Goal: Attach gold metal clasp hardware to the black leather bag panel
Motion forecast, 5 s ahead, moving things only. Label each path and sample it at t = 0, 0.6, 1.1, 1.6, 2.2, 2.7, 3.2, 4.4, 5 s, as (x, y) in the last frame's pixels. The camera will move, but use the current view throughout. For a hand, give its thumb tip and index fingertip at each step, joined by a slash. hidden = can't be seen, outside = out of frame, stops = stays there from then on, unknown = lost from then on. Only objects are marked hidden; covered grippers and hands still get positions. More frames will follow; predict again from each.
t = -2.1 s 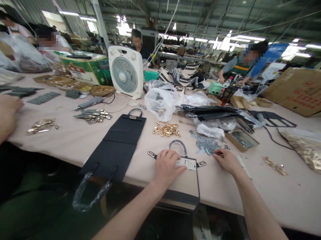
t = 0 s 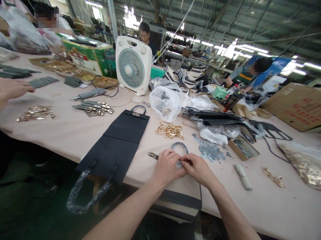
beige and black bag panel with handle: (183, 184) (181, 183) (180, 179) (183, 177) (183, 182) (183, 182) (183, 182) (180, 182) (180, 186)
small grey metal backing plate: hidden hidden hidden hidden (221, 160) (198, 166) (196, 167) stops
small grey metal backing plate: hidden hidden hidden hidden hidden hidden hidden (204, 153) (184, 158)
left hand: (185, 168)/(182, 161) (187, 169)/(185, 159) (196, 170)/(197, 168) (198, 169)/(197, 166) (199, 178)/(197, 165) (198, 177)/(195, 166) (198, 176)/(195, 165) (174, 167)/(173, 154) (171, 171)/(170, 159)
right hand: (183, 163)/(181, 164) (197, 177)/(198, 167) (198, 181)/(197, 168) (219, 163)/(216, 158) (219, 159)/(217, 158) (201, 166)/(198, 164) (197, 165)/(195, 165) (207, 156)/(206, 154) (187, 158)/(186, 157)

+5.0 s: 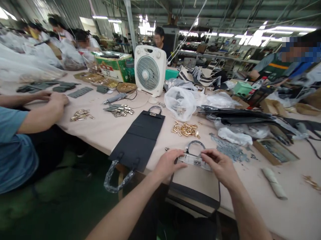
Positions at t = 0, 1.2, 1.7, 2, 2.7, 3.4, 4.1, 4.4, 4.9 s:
small grey metal backing plate: (200, 155) (181, 158) (182, 157) (182, 157) (184, 157) (182, 158) stops
right hand: (202, 155)/(202, 154) (184, 155)/(182, 157) (185, 155)/(184, 156) (185, 154)/(184, 156) (189, 155)/(185, 155) (186, 162)/(182, 158) (183, 163)/(180, 162) (183, 163)/(180, 163) (184, 161)/(181, 161)

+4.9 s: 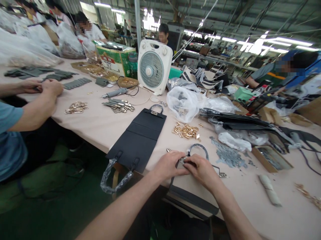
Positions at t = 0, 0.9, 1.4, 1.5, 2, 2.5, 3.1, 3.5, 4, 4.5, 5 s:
grey wrapped cylindrical hand tool: (270, 190) (270, 190) (269, 184) (269, 183) (239, 178) (226, 182) (221, 165) (230, 169) (220, 167) (222, 169) (225, 171)
left hand: (189, 173)/(187, 156) (202, 176)/(217, 173) (212, 181)/(217, 176) (212, 180)/(217, 177) (213, 179)/(215, 176) (212, 179)/(213, 176) (211, 179)/(213, 174) (213, 180)/(213, 168) stops
right hand: (185, 163)/(183, 163) (218, 179)/(220, 170) (261, 178)/(270, 176) (262, 178)/(276, 179) (265, 175)/(251, 172) (247, 177)/(238, 183) (225, 151)/(220, 161) (244, 155)/(236, 162) (226, 148)/(223, 157) (234, 156)/(229, 167) (231, 158)/(228, 171)

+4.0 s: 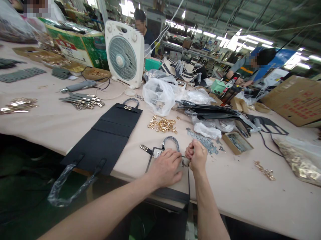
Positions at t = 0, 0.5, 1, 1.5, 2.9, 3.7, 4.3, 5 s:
grey wrapped cylindrical hand tool: (192, 157) (192, 160) (195, 161) (198, 168) (177, 159) (189, 168) (182, 168) (181, 168)
left hand: (183, 173)/(184, 159) (182, 173)/(183, 160) (182, 173)/(183, 159) (174, 171)/(172, 159) (168, 160)/(169, 158) (170, 168)/(172, 163) (170, 165)/(173, 162) (169, 163)/(171, 162)
right hand: (194, 139)/(192, 148) (199, 146)/(195, 158) (197, 148)/(195, 161) (215, 157)/(206, 166) (172, 148)/(169, 159) (196, 154)/(189, 161) (187, 159)/(181, 169) (181, 161)/(176, 169)

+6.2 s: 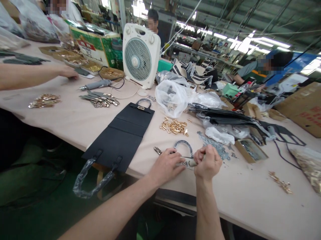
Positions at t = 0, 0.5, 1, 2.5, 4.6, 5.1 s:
grey wrapped cylindrical hand tool: (200, 160) (194, 155) (199, 158) (185, 163) (204, 165) (195, 161)
left hand: (185, 167)/(186, 162) (186, 166)/(187, 162) (186, 170)/(186, 162) (182, 171)/(184, 162) (187, 178)/(183, 161) (188, 172)/(184, 160)
right hand: (207, 143)/(200, 152) (197, 137)/(193, 147) (204, 145)/(200, 155) (182, 153)/(181, 162) (207, 144)/(203, 150) (197, 147)/(195, 158)

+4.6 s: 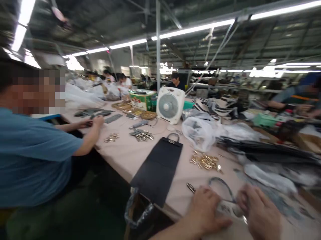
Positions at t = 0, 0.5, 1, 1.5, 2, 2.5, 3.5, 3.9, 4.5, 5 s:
beige and black bag panel with handle: (221, 228) (221, 228) (221, 228) (221, 228) (221, 228) (221, 228) (221, 228) (226, 232) stops
grey wrapped cylindrical hand tool: (248, 208) (237, 204) (229, 198) (235, 195) (227, 197) (227, 200) (252, 227) (247, 223) (247, 219) (247, 219)
left hand: (234, 229)/(224, 205) (234, 222)/(225, 203) (229, 218)/(223, 203) (233, 221)/(224, 203) (230, 216)/(223, 204) (231, 218)/(223, 204) (214, 217)/(211, 193) (214, 211)/(212, 197) (212, 210)/(212, 198) (213, 212)/(215, 201)
right hand: (245, 182)/(243, 190) (236, 186)/(237, 200) (222, 180)/(224, 192) (230, 175)/(231, 186) (224, 181)/(226, 193) (233, 185)/(234, 201) (254, 207)/(250, 220) (240, 203)/(238, 216) (233, 203)/(234, 216) (234, 202)/(235, 215)

